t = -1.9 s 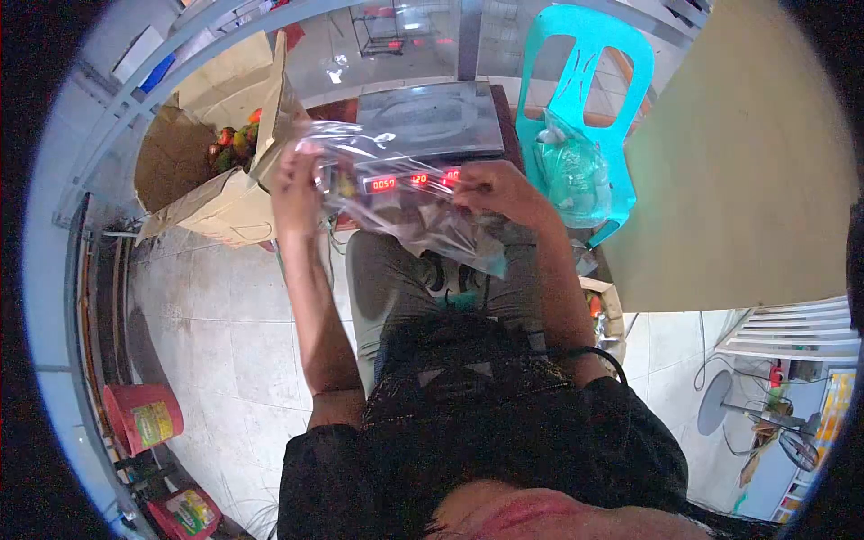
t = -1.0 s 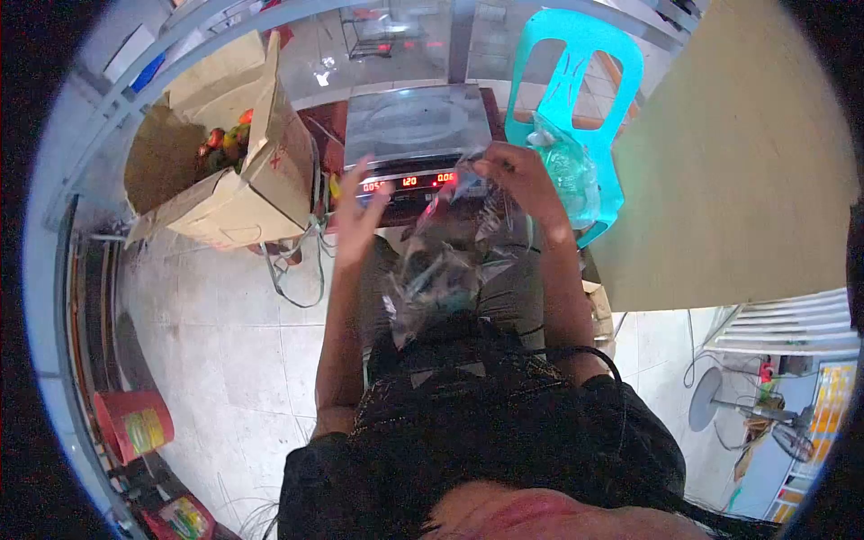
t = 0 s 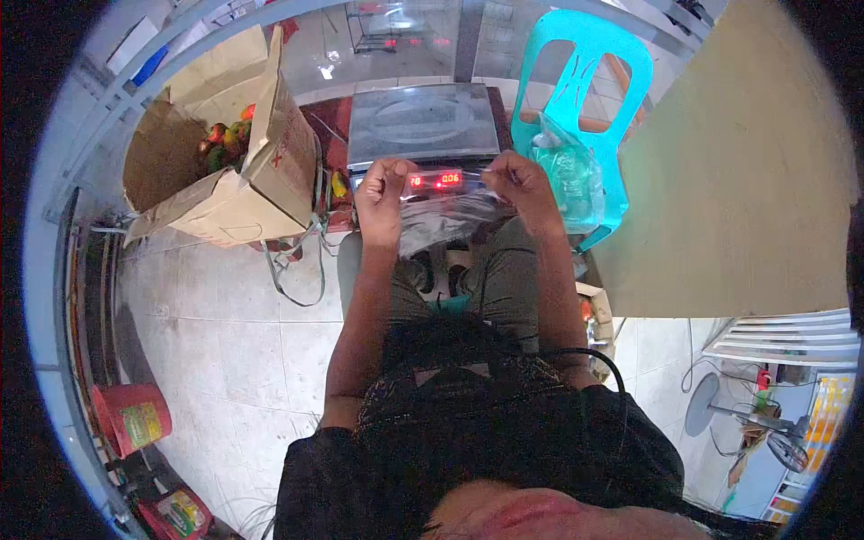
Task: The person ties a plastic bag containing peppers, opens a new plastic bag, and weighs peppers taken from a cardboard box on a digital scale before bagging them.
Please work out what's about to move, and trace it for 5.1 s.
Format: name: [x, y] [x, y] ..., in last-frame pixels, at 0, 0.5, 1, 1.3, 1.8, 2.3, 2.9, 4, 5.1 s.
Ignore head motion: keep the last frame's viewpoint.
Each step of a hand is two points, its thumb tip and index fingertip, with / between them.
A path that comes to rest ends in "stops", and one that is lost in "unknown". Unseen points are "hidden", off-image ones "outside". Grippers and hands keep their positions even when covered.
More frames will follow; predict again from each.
clear plastic bag: [443, 213] [445, 208] [431, 211] [436, 212] [418, 208] [421, 201] [440, 212] [434, 226] [430, 225]
left hand: [401, 164]/[410, 169] [405, 178]/[408, 174] [373, 168]/[385, 187] [377, 171]/[384, 188] [350, 169]/[358, 179] [355, 171]/[363, 185] [399, 190]/[411, 204] [379, 185]/[391, 186] [395, 221]/[416, 205]
right hand: [488, 170]/[492, 182] [491, 176]/[493, 177] [478, 170]/[482, 188] [479, 169]/[480, 182] [473, 178]/[475, 183] [483, 162]/[481, 179] [496, 153]/[483, 167] [451, 195]/[444, 210] [471, 183]/[460, 192]

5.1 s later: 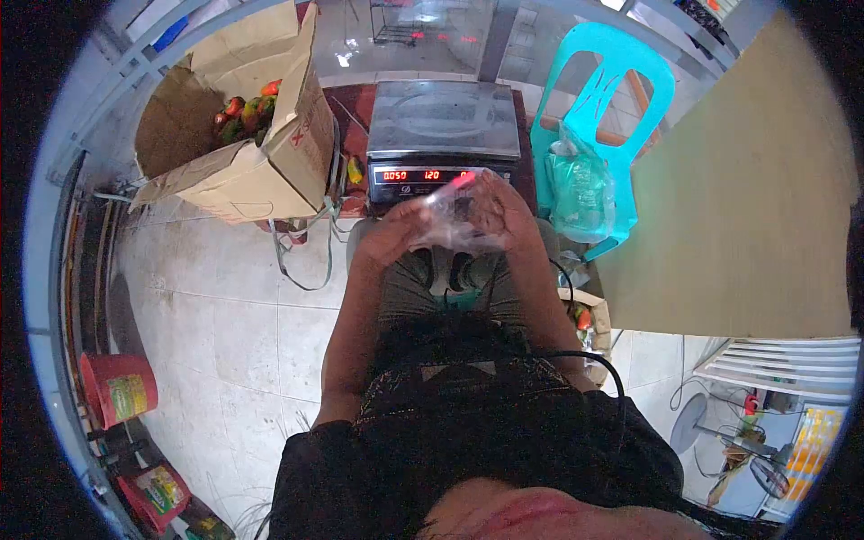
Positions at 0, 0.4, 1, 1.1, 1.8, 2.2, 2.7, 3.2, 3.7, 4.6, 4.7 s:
clear plastic bag: [454, 219] [454, 209] [445, 209] [456, 209] [460, 193] [450, 201] [436, 212] [442, 212] [431, 165] [449, 211] [451, 206]
left hand: [419, 211]/[440, 197] [416, 200]/[434, 191] [407, 186]/[419, 188] [416, 189]/[423, 198] [427, 174]/[435, 183] [430, 208]/[428, 199] [413, 223]/[411, 213] [416, 227]/[419, 214] [422, 188]/[412, 165] [438, 220]/[434, 213] [442, 221]/[439, 209]
right hand: [499, 181]/[488, 189] [480, 197]/[468, 203] [461, 205]/[453, 209] [476, 195]/[467, 199] [490, 193]/[486, 184] [470, 213]/[477, 206] [455, 227]/[457, 224] [467, 231]/[471, 227] [452, 219]/[444, 184] [472, 222]/[468, 213] [468, 225]/[463, 216]

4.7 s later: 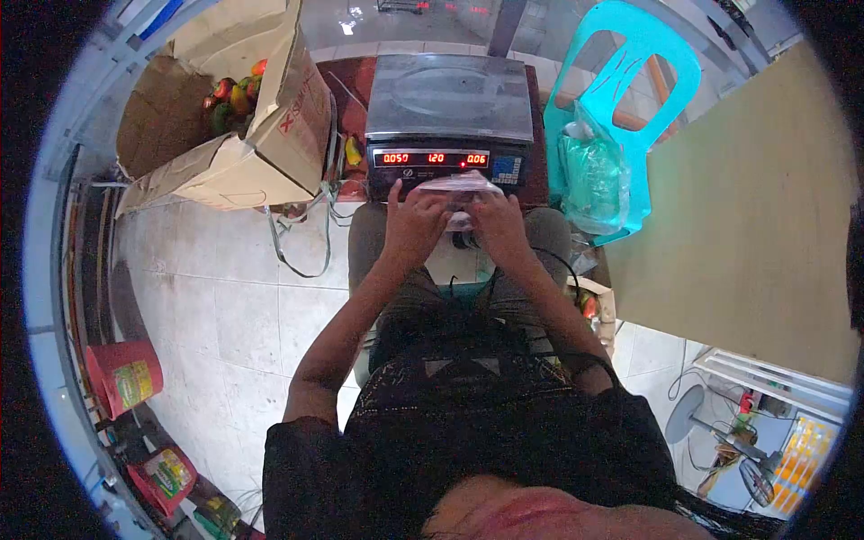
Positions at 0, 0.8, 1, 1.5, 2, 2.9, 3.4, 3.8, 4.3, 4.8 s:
clear plastic bag: [456, 197] [462, 201] [446, 207] [448, 200] [433, 218] [410, 204] [428, 226] [426, 229] [423, 225] [420, 222]
left hand: [446, 215]/[443, 201] [432, 202]/[431, 193] [412, 195]/[410, 190] [414, 197]/[406, 193] [412, 214]/[408, 204] [399, 211]/[394, 202] [209, 123]/[238, 106] [216, 92]/[212, 93] [228, 110]/[225, 107] [227, 112]/[226, 115]
right hand: [474, 218]/[469, 208] [470, 222]/[465, 209] [476, 235]/[469, 225] [456, 229]/[451, 213] [455, 229]/[450, 217] [423, 212]/[419, 188] [463, 208]/[456, 198] [455, 208]/[453, 201] [456, 204]/[449, 197] [455, 205]/[445, 192]

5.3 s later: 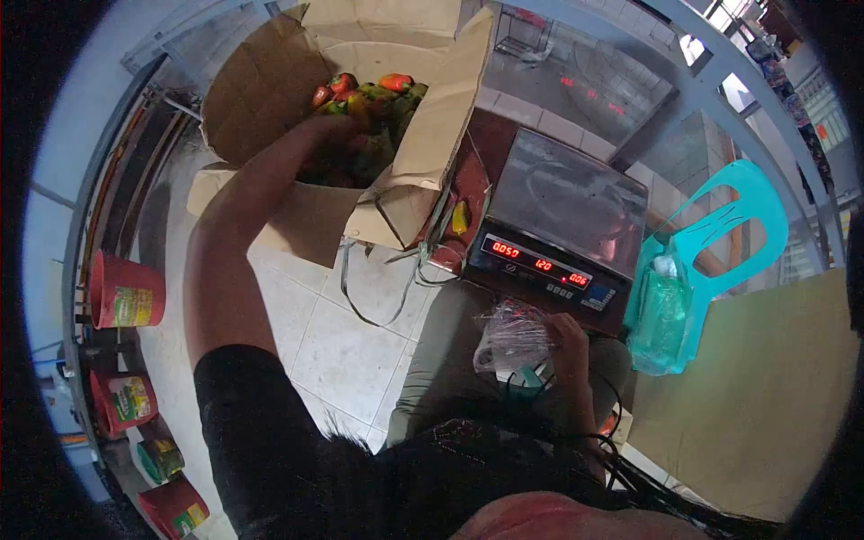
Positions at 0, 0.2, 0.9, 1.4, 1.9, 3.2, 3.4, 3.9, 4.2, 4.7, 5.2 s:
clear plastic bag: [513, 339] [513, 342] [518, 365] [536, 373] [531, 374] [487, 352] [492, 353] [497, 356] [496, 355] [498, 354] [504, 362]
long yellow-brown pepper: hidden hidden [600, 187] [583, 221] [596, 211] stops
left hand: [357, 147]/[355, 139] [344, 138]/[342, 129] [556, 184]/[600, 149] [588, 203]/[597, 197] [587, 204]/[588, 184] [436, 144]/[430, 139] [442, 148]/[438, 143] [418, 146]/[417, 140] [410, 151]/[411, 143] [405, 160]/[410, 149] [413, 160]/[421, 147]
right hand: [552, 335]/[549, 323] [550, 336]/[549, 326] [554, 352]/[555, 342] [567, 361]/[569, 346] [559, 359]/[562, 348] [522, 339]/[518, 330] [527, 341]/[524, 334] [532, 343]/[529, 336] [530, 343]/[529, 337] [532, 345]/[528, 333] [539, 350]/[538, 341]

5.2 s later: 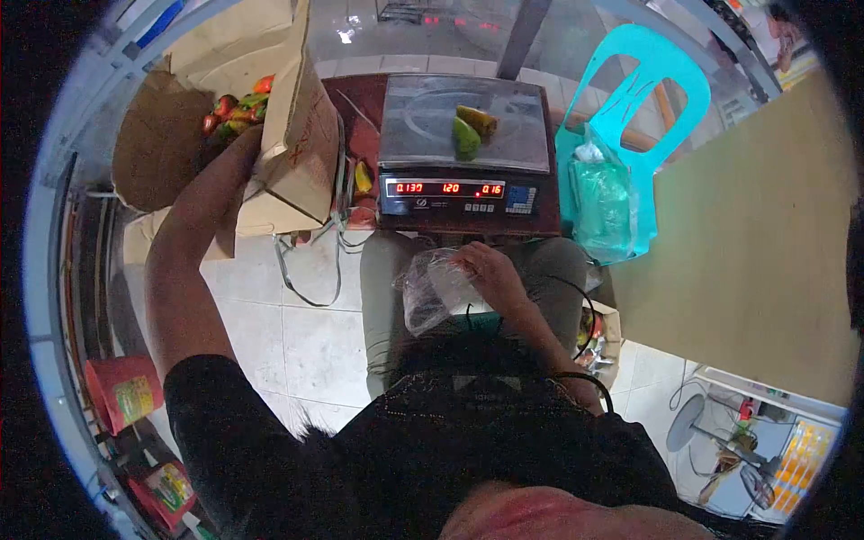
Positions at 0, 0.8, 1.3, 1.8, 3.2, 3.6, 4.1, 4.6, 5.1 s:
clear plastic bag: [435, 289] [439, 305] [451, 300] [453, 294] [443, 298] [447, 297] [454, 308] [459, 293] [456, 298]
small red pepper: hidden [228, 64] [433, 111] [443, 123] stops
yellow-orange pepper: hidden hidden hidden hidden hidden [235, 70] [455, 69] [451, 95] [451, 99]
left hand: [295, 143]/[300, 129] [241, 71]/[242, 51] [438, 122]/[437, 103] [421, 36]/[433, 14] [297, 127]/[302, 118] [225, 73]/[234, 67] [459, 76]/[447, 61] [451, 106]/[439, 84] [448, 118]/[416, 106]
right hand: [465, 265]/[460, 258] [471, 278]/[468, 269] [483, 274]/[480, 264] [484, 274]/[479, 259] [469, 272]/[465, 263] [476, 274]/[471, 262] [479, 283]/[474, 272] [485, 267]/[481, 258] [480, 273]/[474, 261]

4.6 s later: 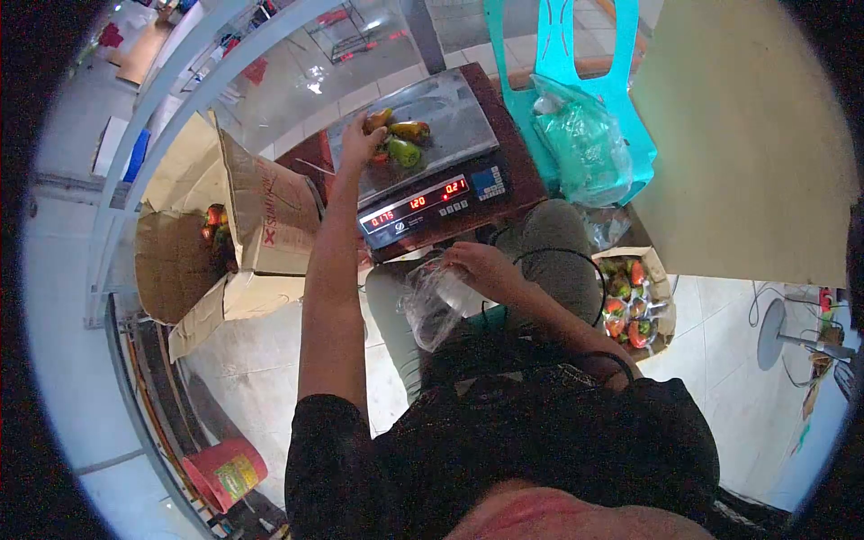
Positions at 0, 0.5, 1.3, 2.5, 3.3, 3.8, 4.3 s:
clear plastic bag: [437, 302] [435, 309] [432, 313] [437, 264] [440, 278] [445, 266] [446, 272]
long yellow-brown pepper: [410, 131] [410, 131] [410, 131] [410, 131] [410, 131] [406, 130] [421, 260]
green pepper: [404, 153] [404, 153] [404, 153] [404, 153] [404, 153] [402, 152] [453, 257]
small red pepper: [379, 157] [380, 156] [243, 163] hidden hidden hidden hidden
left hand: [384, 130]/[367, 115] [380, 144]/[354, 146] [249, 175]/[238, 153] [424, 277]/[401, 253] [406, 286]/[401, 288] [412, 276]/[409, 281] [418, 265]/[416, 267]
right hand: [454, 269]/[448, 263] [451, 277]/[440, 268] [448, 280]/[438, 273] [463, 235]/[454, 222] [410, 219]/[399, 192] [399, 165]/[389, 139] [463, 283]/[430, 254]

